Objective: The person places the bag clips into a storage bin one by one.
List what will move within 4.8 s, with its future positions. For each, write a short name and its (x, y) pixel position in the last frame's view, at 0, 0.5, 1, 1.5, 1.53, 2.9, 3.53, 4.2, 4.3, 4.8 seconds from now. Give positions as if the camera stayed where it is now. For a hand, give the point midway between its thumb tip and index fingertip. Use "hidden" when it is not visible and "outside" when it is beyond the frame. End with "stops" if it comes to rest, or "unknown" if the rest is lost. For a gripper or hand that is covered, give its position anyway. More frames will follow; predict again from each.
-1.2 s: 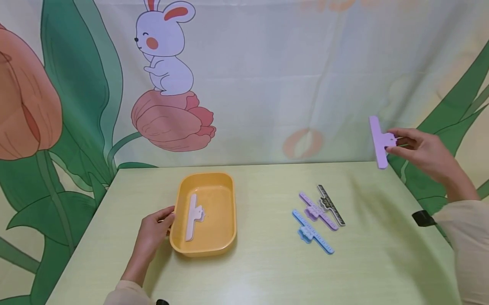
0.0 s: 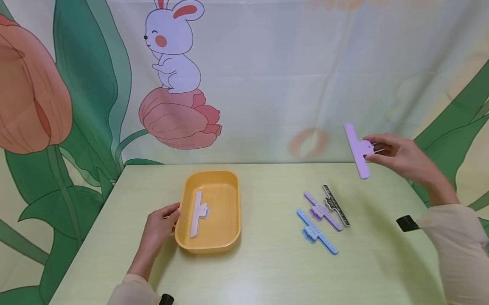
large lilac bag clip: (359, 151) (342, 156) (332, 159) (314, 160) (312, 160) (259, 170) (237, 175) (215, 178) (213, 179) (204, 180)
right hand: (346, 150) (331, 155) (321, 158) (305, 159) (304, 159) (258, 169) (238, 173) (219, 176) (217, 176) (209, 176)

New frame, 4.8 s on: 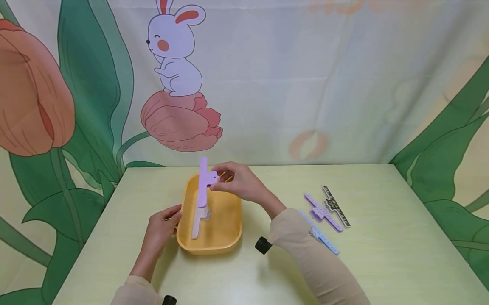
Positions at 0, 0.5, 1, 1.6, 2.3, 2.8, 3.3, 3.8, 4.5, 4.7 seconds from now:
large lilac bag clip: (205, 181) (200, 181) (200, 191) (199, 201) (200, 209) (200, 213) (195, 215) stops
right hand: (210, 178) (206, 179) (205, 187) (203, 195) (203, 202) (203, 203) (203, 203) (203, 197) (200, 181) (199, 176)

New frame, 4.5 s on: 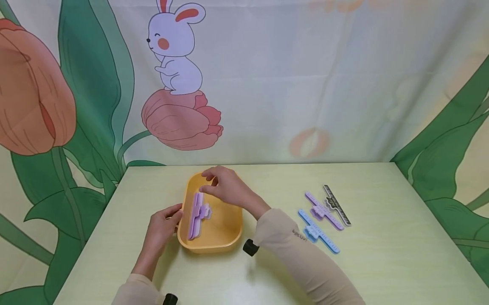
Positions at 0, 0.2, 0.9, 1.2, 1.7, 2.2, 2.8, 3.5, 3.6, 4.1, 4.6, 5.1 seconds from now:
right hand: (201, 180) (199, 175) (197, 161) (197, 153) (198, 148) (210, 148) (228, 150) (251, 153) (255, 154) (273, 158) (291, 162) (305, 168)

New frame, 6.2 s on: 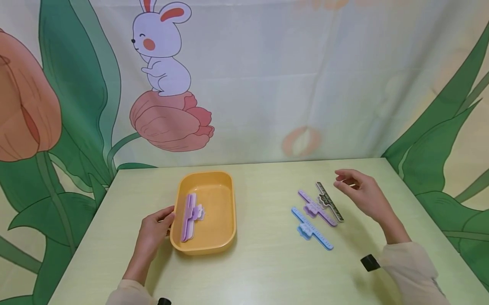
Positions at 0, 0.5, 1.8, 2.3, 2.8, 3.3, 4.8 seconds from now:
light blue bag clip: (311, 228) (311, 228) (311, 228) (311, 228) (311, 228) (303, 220) (312, 226)
right hand: (319, 175) (320, 181) (303, 214) (297, 219) (293, 218) (292, 217) (304, 224)

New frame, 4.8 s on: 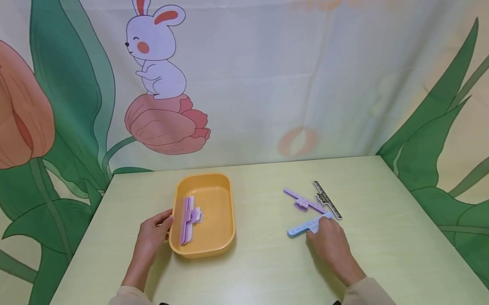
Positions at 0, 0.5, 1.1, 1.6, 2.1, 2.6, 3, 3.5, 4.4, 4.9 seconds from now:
light blue bag clip: (310, 225) (317, 219) (317, 208) (322, 203) (323, 198) (321, 193) (317, 191) (314, 187) (301, 182) (288, 182)
right hand: (302, 224) (309, 213) (309, 204) (313, 200) (314, 195) (313, 190) (309, 188) (306, 185) (294, 181) (282, 180)

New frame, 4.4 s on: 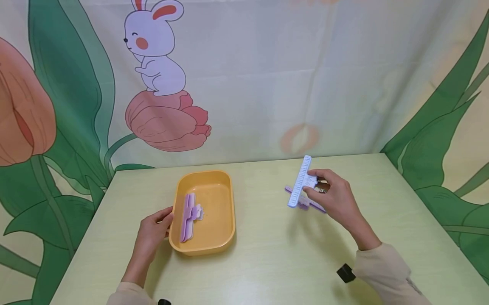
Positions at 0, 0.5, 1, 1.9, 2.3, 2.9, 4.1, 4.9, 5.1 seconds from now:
light blue bag clip: (301, 181) (289, 181) (275, 181) (248, 185) (236, 187) (220, 190) (207, 196) (208, 205) (208, 206)
right hand: (295, 179) (283, 179) (271, 179) (246, 180) (236, 182) (221, 184) (207, 190) (204, 197) (204, 198)

